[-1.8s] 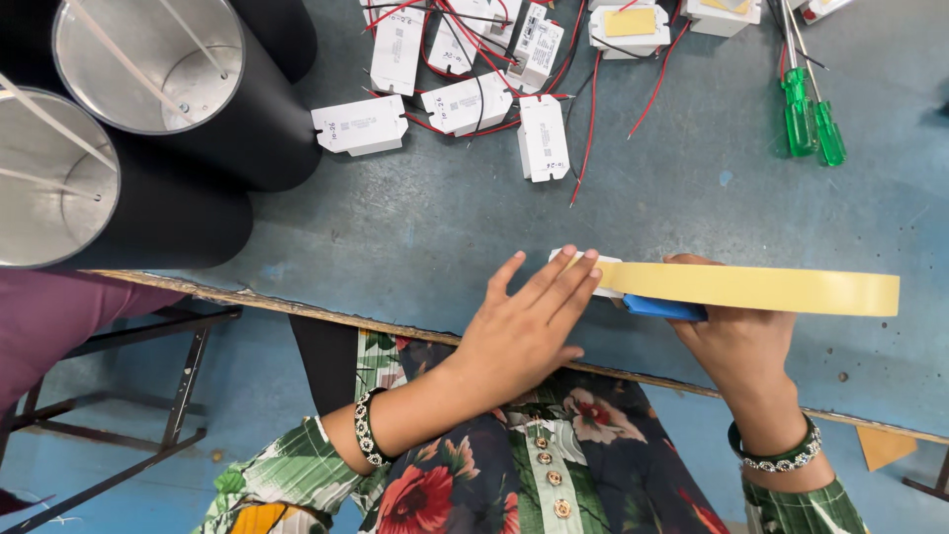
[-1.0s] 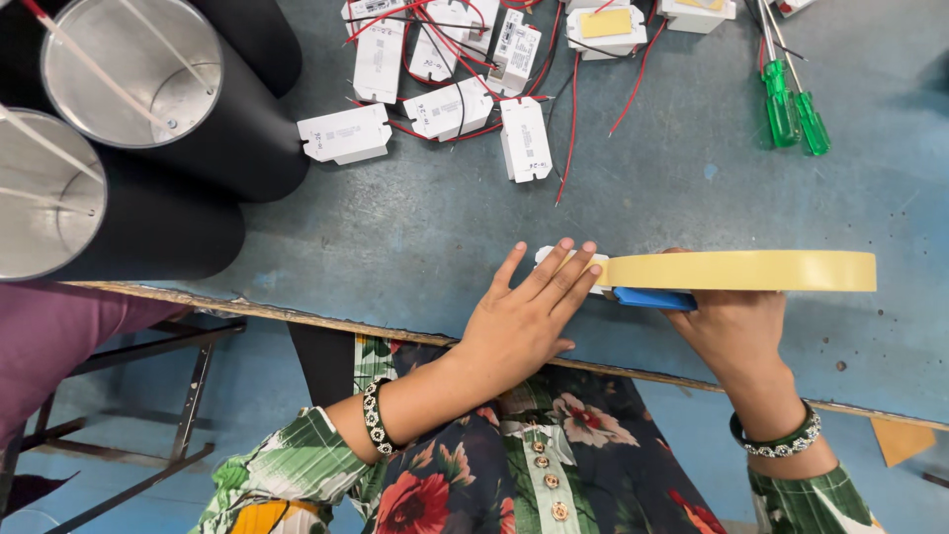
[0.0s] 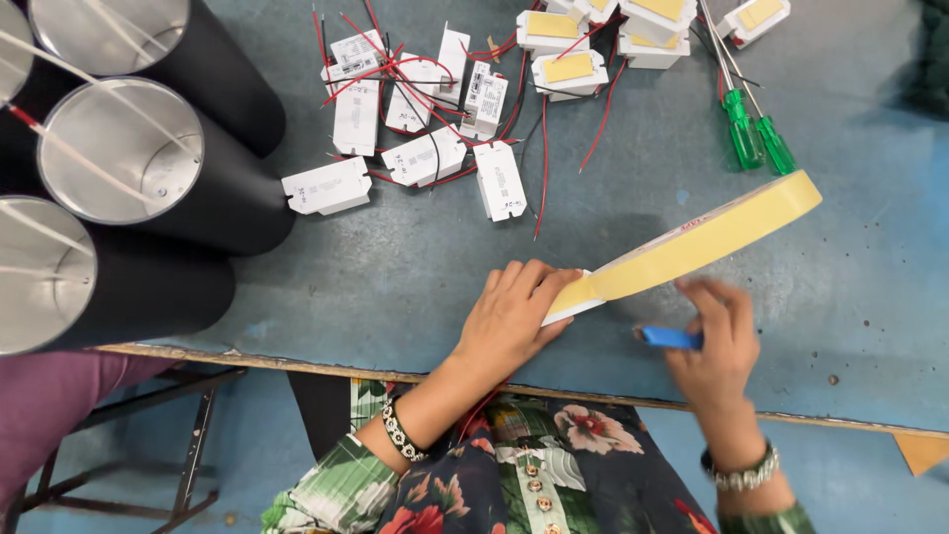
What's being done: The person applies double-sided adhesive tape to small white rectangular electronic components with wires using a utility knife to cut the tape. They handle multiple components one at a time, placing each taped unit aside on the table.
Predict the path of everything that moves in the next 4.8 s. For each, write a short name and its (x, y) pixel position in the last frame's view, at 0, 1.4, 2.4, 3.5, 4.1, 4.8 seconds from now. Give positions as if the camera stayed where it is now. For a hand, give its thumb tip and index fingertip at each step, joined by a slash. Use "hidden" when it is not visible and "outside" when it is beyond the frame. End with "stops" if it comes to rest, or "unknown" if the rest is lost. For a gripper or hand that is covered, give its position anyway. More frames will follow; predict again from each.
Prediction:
yellow double-sided tape roll: (709, 237) (666, 208) (605, 186) (675, 171) (762, 177) (847, 218)
blue utility knife: (672, 338) (604, 316) (577, 216) (670, 200) (786, 207) (907, 248)
white wired electronic component: (566, 298) (562, 303) (567, 303) (567, 300) (566, 297) (669, 147)
left hand: (565, 321)/(579, 272) (563, 329)/(565, 270) (569, 327)/(565, 272) (565, 323)/(582, 281) (567, 325)/(586, 276) (663, 177)/(700, 114)
right hand: (648, 319)/(681, 287) (627, 377)/(602, 298) (561, 255)/(593, 204) (626, 235)/(635, 208) (703, 217)/(716, 180) (826, 227)/(814, 219)

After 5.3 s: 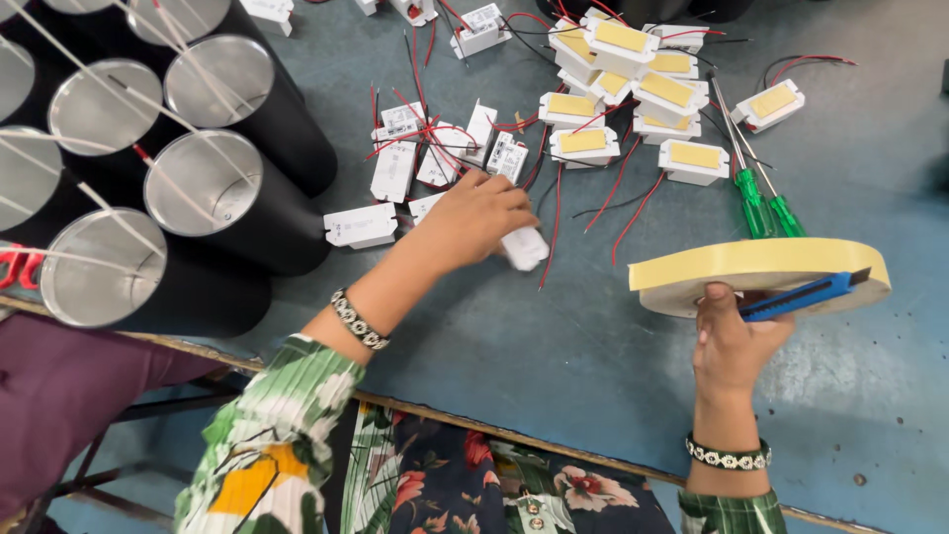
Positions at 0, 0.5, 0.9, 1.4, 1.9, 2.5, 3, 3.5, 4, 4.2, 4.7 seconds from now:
yellow double-sided tape roll: (761, 276) (743, 270) (679, 291) (682, 371) (677, 357) (680, 354) (681, 351) (699, 309) (696, 298) stops
blue utility knife: (801, 297) (787, 291) (702, 320) (623, 392) (624, 377) (625, 373) (623, 368) (641, 336) (683, 358) (617, 414) (592, 344)
white wired electronic component: (519, 242) (535, 322) (530, 329) (530, 326) (531, 328) (533, 328) (534, 323) (551, 325) (553, 327) (555, 333) (549, 336)
left hand: (500, 252)/(536, 231) (542, 345)/(540, 287) (556, 327)/(558, 282) (515, 336)/(539, 288) (516, 335)/(535, 281) (519, 336)/(522, 315) (516, 350)/(522, 316) (538, 354)/(562, 323) (542, 362)/(570, 318) (542, 360)/(558, 321) (543, 362)/(554, 336)
right hand: (715, 281)/(741, 270) (693, 278)/(726, 267) (619, 308)/(660, 282) (599, 360)/(622, 335) (594, 349)/(619, 328) (598, 348)/(621, 326) (600, 343)/(619, 325) (618, 338)/(645, 310) (650, 338)/(686, 320) (617, 414)/(635, 392) (620, 414)/(594, 339)

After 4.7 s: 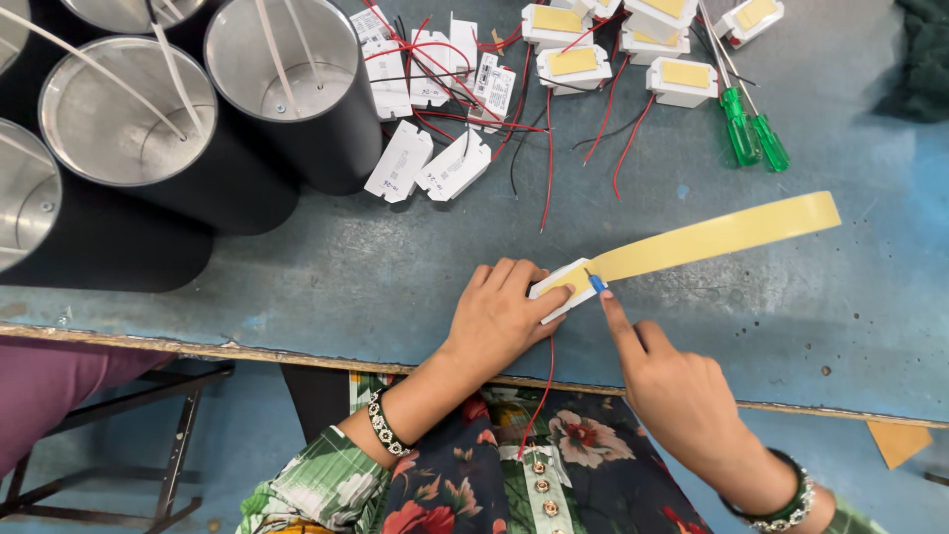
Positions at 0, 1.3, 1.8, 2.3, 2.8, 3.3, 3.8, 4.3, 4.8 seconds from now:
yellow double-sided tape roll: (715, 236) (715, 236) (619, 166) (812, 150) (824, 167) (803, 194) (674, 223) (676, 259) (699, 279)
blue utility knife: (605, 294) (616, 198) (580, 209) (863, 200) (885, 214) (871, 216) (676, 255) (658, 305) (655, 326)
white wired electronic component: (565, 289) (573, 288) (577, 289) (576, 293) (675, 78) (671, 52) stops
white wired electronic component: (454, 166) (454, 166) (454, 166) (454, 166) (454, 166) (470, 172) (526, 284) (493, 297) (493, 297)
left hand: (557, 317)/(569, 290) (565, 316)/(575, 288) (567, 316)/(579, 287) (570, 316)/(581, 286) (662, 111)/(671, 51) (476, 194)/(461, 152) (528, 306)/(528, 245) (541, 301)/(535, 264) (546, 310)/(538, 279)
right hand: (637, 361)/(609, 288) (602, 220)/(625, 178) (567, 244)/(604, 193) (836, 212)/(790, 162) (870, 220)/(798, 178) (788, 213)/(780, 179) (603, 252)/(624, 213) (588, 284)/(612, 248) (602, 297)/(619, 264)

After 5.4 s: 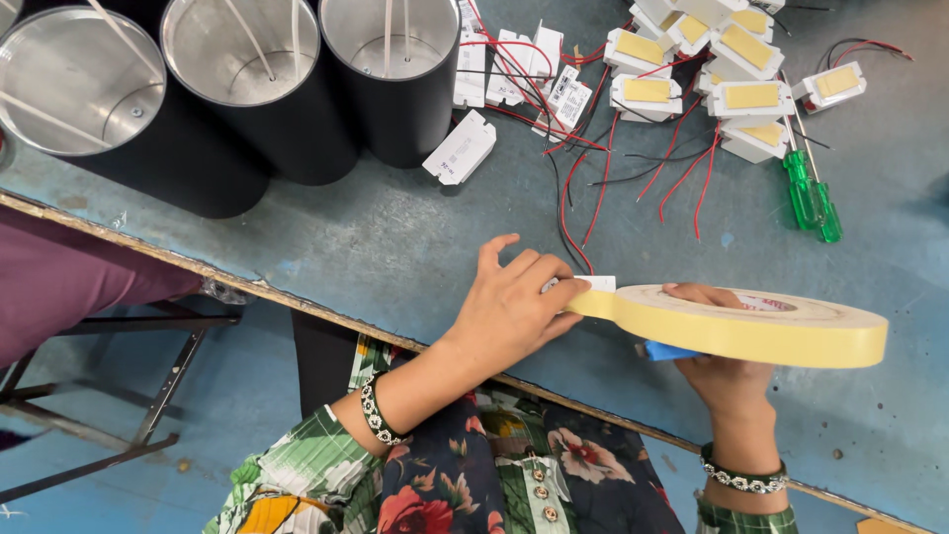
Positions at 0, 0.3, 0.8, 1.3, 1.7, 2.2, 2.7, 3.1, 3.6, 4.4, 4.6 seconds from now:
yellow double-sided tape roll: (750, 323) (750, 304) (741, 300) (741, 298) (743, 297) (746, 285) (749, 275) (757, 287) stops
blue utility knife: (670, 352) (671, 331) (664, 323) (664, 323) (663, 322) (664, 312) (666, 309) (692, 375) (631, 346) (627, 325) (669, 362)
left hand: (572, 318)/(580, 289) (571, 313)/(577, 284) (570, 314)/(574, 281) (572, 317)/(577, 277) (570, 324)/(578, 277) (570, 318)/(582, 270) (581, 332)/(594, 268) (577, 317)/(608, 286) (584, 324)/(591, 301) stops
right hand: (661, 316)/(674, 290) (672, 307)/(673, 279) (668, 303)/(667, 272) (666, 302)/(666, 272) (665, 304)/(665, 271) (672, 306)/(681, 278) (673, 307)/(696, 283) (667, 362)/(690, 337) (636, 373)/(636, 337) (643, 399)/(633, 325) (697, 404)/(702, 349)

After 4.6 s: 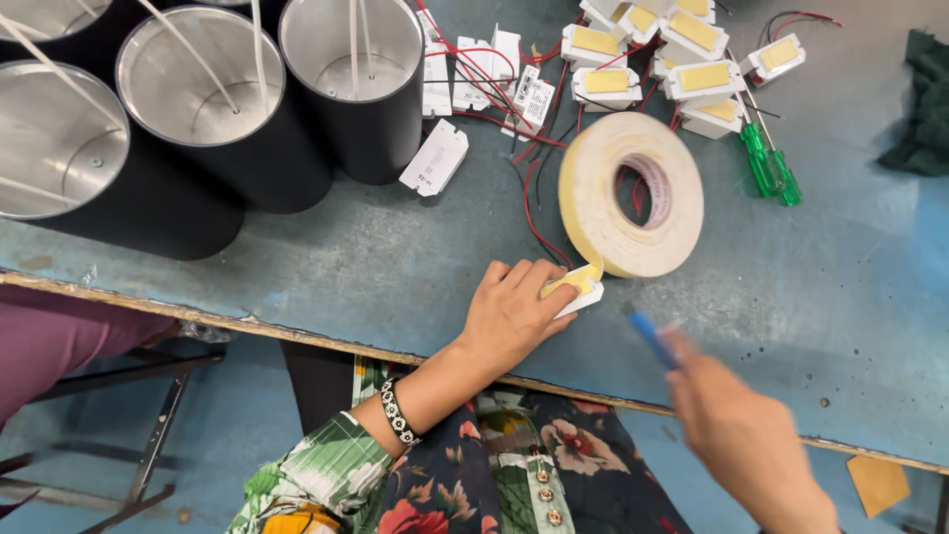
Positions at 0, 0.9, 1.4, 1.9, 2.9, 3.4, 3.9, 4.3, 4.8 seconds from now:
yellow double-sided tape roll: (633, 194) (648, 183) (852, 251) (801, 261) (802, 268) (789, 269) (782, 266) (790, 284) (794, 277)
blue utility knife: (654, 340) (624, 185) (883, 285) (783, 283) (780, 287) (772, 284) (767, 284) (775, 306) (778, 299)
white wired electronic component: (571, 291) (572, 288) (594, 269) outside (697, 39) stops
white wired electronic component: (529, 104) (529, 104) (529, 104) (529, 104) (545, 266) (546, 310) (532, 363) (554, 346) (534, 319)
white wired electronic component: (506, 56) (506, 56) (506, 56) (506, 56) (544, 217) (530, 231) stops
left hand: (570, 314)/(573, 289) (570, 312)/(581, 286) (589, 296)/(598, 259) (720, 19)/outside (537, 300)/(545, 257) (534, 345)/(547, 307) (525, 400)/(531, 357) (518, 314)/(514, 298) (528, 268)/(513, 227)
right hand: (685, 377)/(683, 323) (610, 219)/(621, 214) (795, 251)/(803, 236) (723, 252)/(751, 233) (715, 249)/(746, 229) (707, 251)/(732, 247) (699, 252)/(728, 244) (709, 267)/(742, 250) (708, 263)/(740, 242)

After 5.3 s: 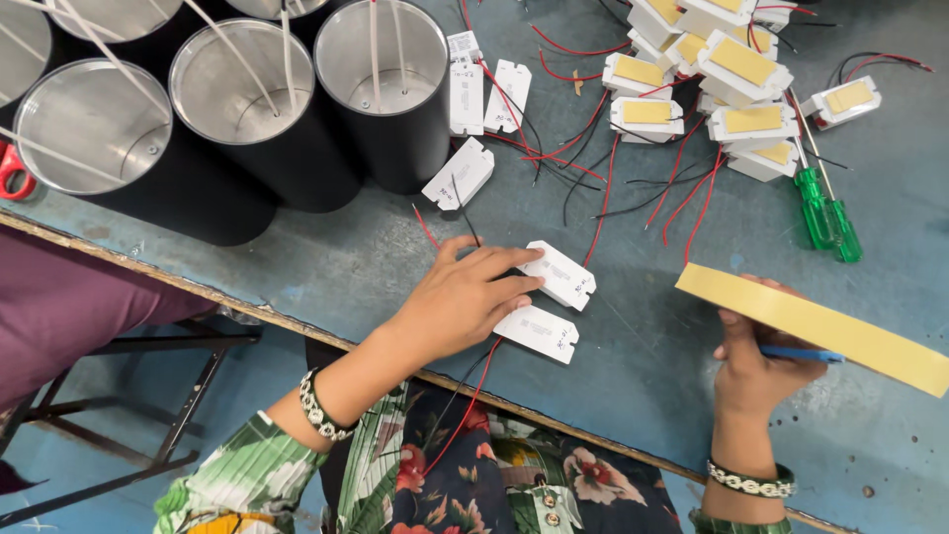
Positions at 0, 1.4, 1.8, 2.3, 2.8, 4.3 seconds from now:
yellow double-sided tape roll: (816, 328) (729, 380) (730, 376) (727, 373) (725, 376) (710, 357)
blue utility knife: (801, 353) (625, 389) (624, 384) (618, 381) (616, 385) (620, 370)
white wired electronic component: (559, 274) (539, 287) stops
left hand: (524, 306)/(540, 282) (521, 346)/(530, 322) (524, 346)/(531, 323) (526, 349)/(537, 323) (523, 342)/(537, 316) (550, 405)/(563, 334)
right hand: (726, 304)/(765, 289) (651, 373)/(647, 340) (644, 371)/(646, 336) (642, 366)/(644, 335) (640, 368)/(643, 338) (631, 371)/(638, 334)

